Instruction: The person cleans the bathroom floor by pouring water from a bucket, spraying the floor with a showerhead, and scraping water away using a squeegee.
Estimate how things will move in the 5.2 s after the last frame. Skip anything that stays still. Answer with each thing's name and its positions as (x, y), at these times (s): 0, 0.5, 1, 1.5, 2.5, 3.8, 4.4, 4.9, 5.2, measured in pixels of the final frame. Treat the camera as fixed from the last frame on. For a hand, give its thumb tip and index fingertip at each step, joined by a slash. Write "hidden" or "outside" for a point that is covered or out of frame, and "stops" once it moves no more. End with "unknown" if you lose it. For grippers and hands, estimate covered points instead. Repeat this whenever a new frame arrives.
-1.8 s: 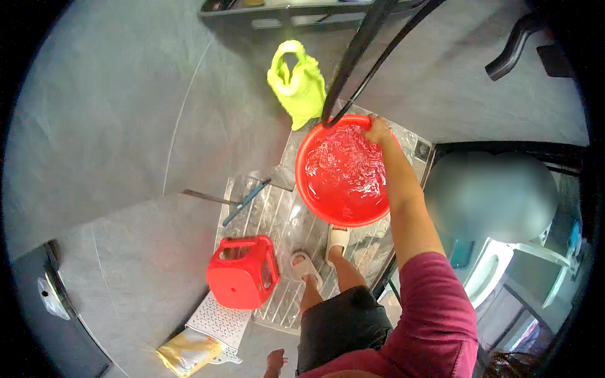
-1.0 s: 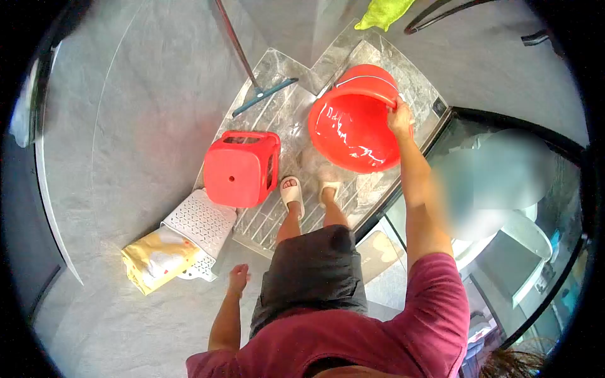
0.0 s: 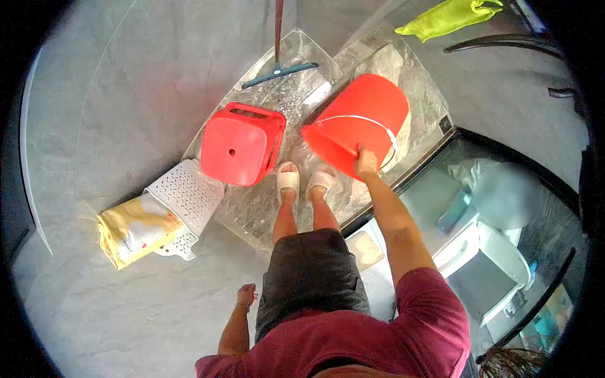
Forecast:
red plastic bucket: (358, 125) (352, 136) (358, 138) (375, 152) (373, 165) (393, 163) (433, 93) (439, 91) (439, 91)
left hand: (253, 285)/(255, 286) (249, 276)/(251, 278) (232, 267)/(235, 269) (238, 253)/(238, 255) (244, 247)/(243, 249) (235, 215)/(238, 216) (288, 212)/(287, 217) (338, 168)/(336, 169) (341, 16)/(302, 8)
right hand: (361, 157)/(358, 153) (337, 180)/(341, 176) (336, 170)/(341, 174) (352, 182)/(360, 189) (340, 206)/(347, 200) (434, 194)/(435, 191) (441, 126)/(439, 125) (458, 134)/(464, 134) (458, 156)/(454, 150)

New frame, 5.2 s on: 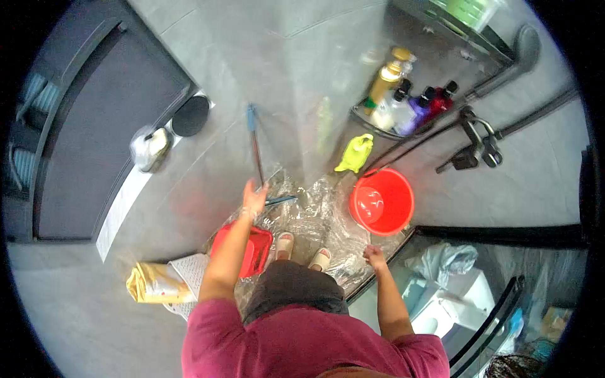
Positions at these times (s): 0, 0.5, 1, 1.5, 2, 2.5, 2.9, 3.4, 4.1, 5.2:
long-handled floor squeegee: (258, 165) (284, 146) (288, 227) (294, 229) (308, 238) (258, 269) (278, 250) (263, 282) (287, 262) (332, 236)
red plastic stool: (244, 249) (244, 249) (244, 249) (244, 249) (240, 250) (233, 334) (245, 349) (249, 359) (242, 355) (232, 265)
left hand: (266, 187)/(253, 181) (271, 140)/(263, 136) (247, 252)/(239, 242) (235, 271)/(225, 268) (245, 253)/(231, 254) (237, 344)/(222, 350) (245, 359)/(238, 364) (249, 367)/(247, 374) (244, 363)/(238, 370) (231, 269)/(219, 269)
right hand: (365, 249)/(366, 246) (343, 247)/(334, 249) (285, 238)/(284, 241) (301, 250)/(299, 250) (325, 269)/(324, 265) (258, 276)/(258, 271) (278, 259)/(283, 257) (246, 292)/(251, 288) (284, 272)/(288, 267) (352, 248)/(359, 246)

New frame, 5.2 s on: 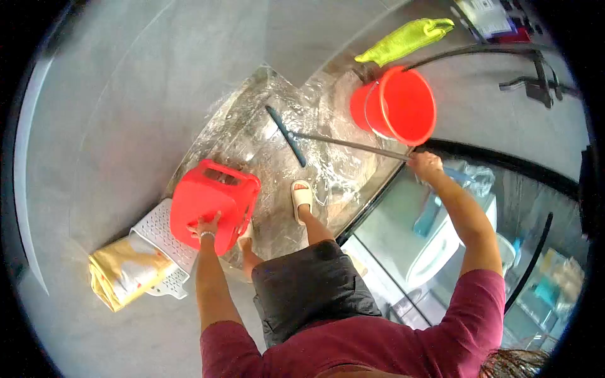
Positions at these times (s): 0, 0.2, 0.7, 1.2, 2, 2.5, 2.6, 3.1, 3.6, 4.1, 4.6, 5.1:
long-handled floor squeegee: (354, 146) (364, 167) (295, 292) (287, 282) (314, 343) (327, 359) (337, 363) (363, 354) (375, 351) (401, 345) stops
red plastic stool: (215, 206) (207, 193) (208, 186) (210, 247) stops
dark-framed bathroom door: hidden hidden hidden hidden outside outside outside outside outside outside (453, 359) (452, 355)
left hand: (219, 213)/(200, 218) (215, 204)/(196, 204) (211, 214)/(203, 207) (217, 268)/(211, 258) (241, 276)/(227, 270) (369, 301)/(364, 293) (375, 302)/(371, 294) (397, 326)/(400, 319) (432, 370)/(441, 367) outside (456, 364)/(457, 366) (456, 349)/(461, 346)
right hand: (409, 163)/(414, 159) (405, 207)/(411, 207) (295, 346)/(287, 350) (275, 323)/(271, 325) (297, 360)/(292, 361) outside outside (345, 365)/(342, 363) (365, 358)/(362, 356) (398, 350)/(394, 349) (400, 350)/(399, 347) (404, 349)/(404, 348)

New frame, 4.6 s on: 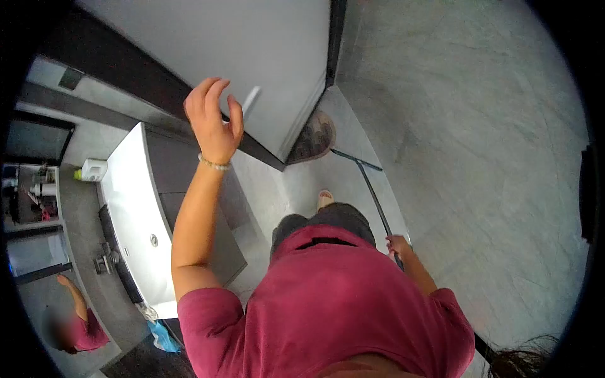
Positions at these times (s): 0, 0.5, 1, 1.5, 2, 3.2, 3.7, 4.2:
long-handled floor squeegee: (376, 202) (368, 187) (356, 176) (357, 180) (367, 203) (358, 274) (357, 292) (359, 276)
dark-framed bathroom door: (232, 61) (223, 33) (216, 35) (202, 94) (202, 94) (202, 94) hidden hidden
oval patterned mat: (311, 138) (311, 138) (311, 138) (311, 138) (311, 138) (382, 160) (421, 264) (408, 248)
left hand: (232, 98)/(226, 82) (205, 53)/(187, 61) (187, 44)/(175, 51) (202, 60)/(196, 57) (270, 154)/(268, 161) (393, 159)/(390, 152) (424, 269)/(421, 268) (437, 242)/(437, 236)
right hand: (389, 238)/(385, 239) (379, 219)/(377, 223) (357, 204)/(355, 208) (358, 215)/(355, 221) (367, 231)/(367, 235) (320, 279)/(307, 280) (335, 280)/(330, 271) (357, 259)/(358, 252)

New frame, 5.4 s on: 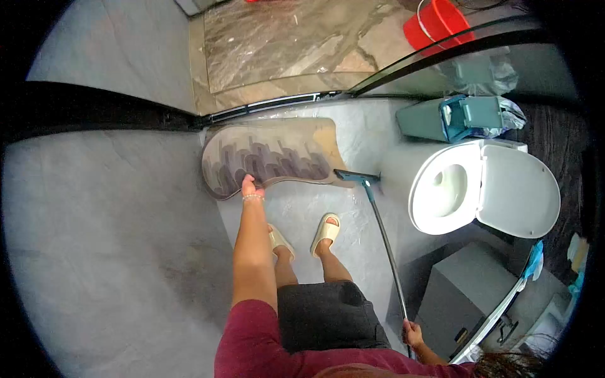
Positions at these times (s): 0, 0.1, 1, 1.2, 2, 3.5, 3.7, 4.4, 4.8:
long-handled floor squeegee: (388, 248) (395, 257) (565, 127) hidden hidden hidden hidden outside hidden
oval patterned mat: (267, 159) (262, 153) outside hidden hidden hidden hidden hidden hidden
tan rectangular mat: (307, 144) (309, 148) outside outside hidden hidden hidden hidden hidden
left hand: (252, 175)/(253, 174) (251, 164)/(253, 161) unknown
right hand: (406, 321)/(405, 331) (407, 324)/(405, 335) (449, 260)/(442, 284) (494, 154)/(491, 188) outside unknown

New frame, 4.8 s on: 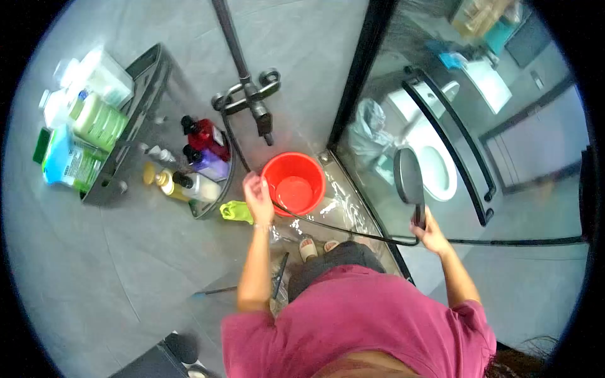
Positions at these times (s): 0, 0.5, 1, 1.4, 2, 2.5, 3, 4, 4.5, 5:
dark handheld showerhead: (410, 182) (453, 325) (469, 321) (488, 311) (492, 300) (486, 305) (479, 318) (479, 303) (485, 287) (489, 284)
dark shower faucet lever: (263, 120) (268, 127) (269, 140) (276, 134) stops
left hand: (264, 184)/(256, 179) (275, 122)/(275, 126) (279, 132)/(271, 133) (461, 304)/(463, 300) (346, 261)/(343, 259) (344, 268)/(339, 267) (413, 224)/(407, 221) (546, 274)/(555, 281) (537, 291)/(545, 304) (541, 292)/(550, 306)
right hand: (413, 228)/(415, 209) (427, 324)/(434, 328) (450, 316)/(452, 326) (474, 305)/(473, 309) (482, 292)/(481, 295) (475, 295)/(472, 301) (472, 304)/(468, 309) (468, 289)/(466, 290) (472, 276)/(471, 276) (475, 273)/(473, 274)

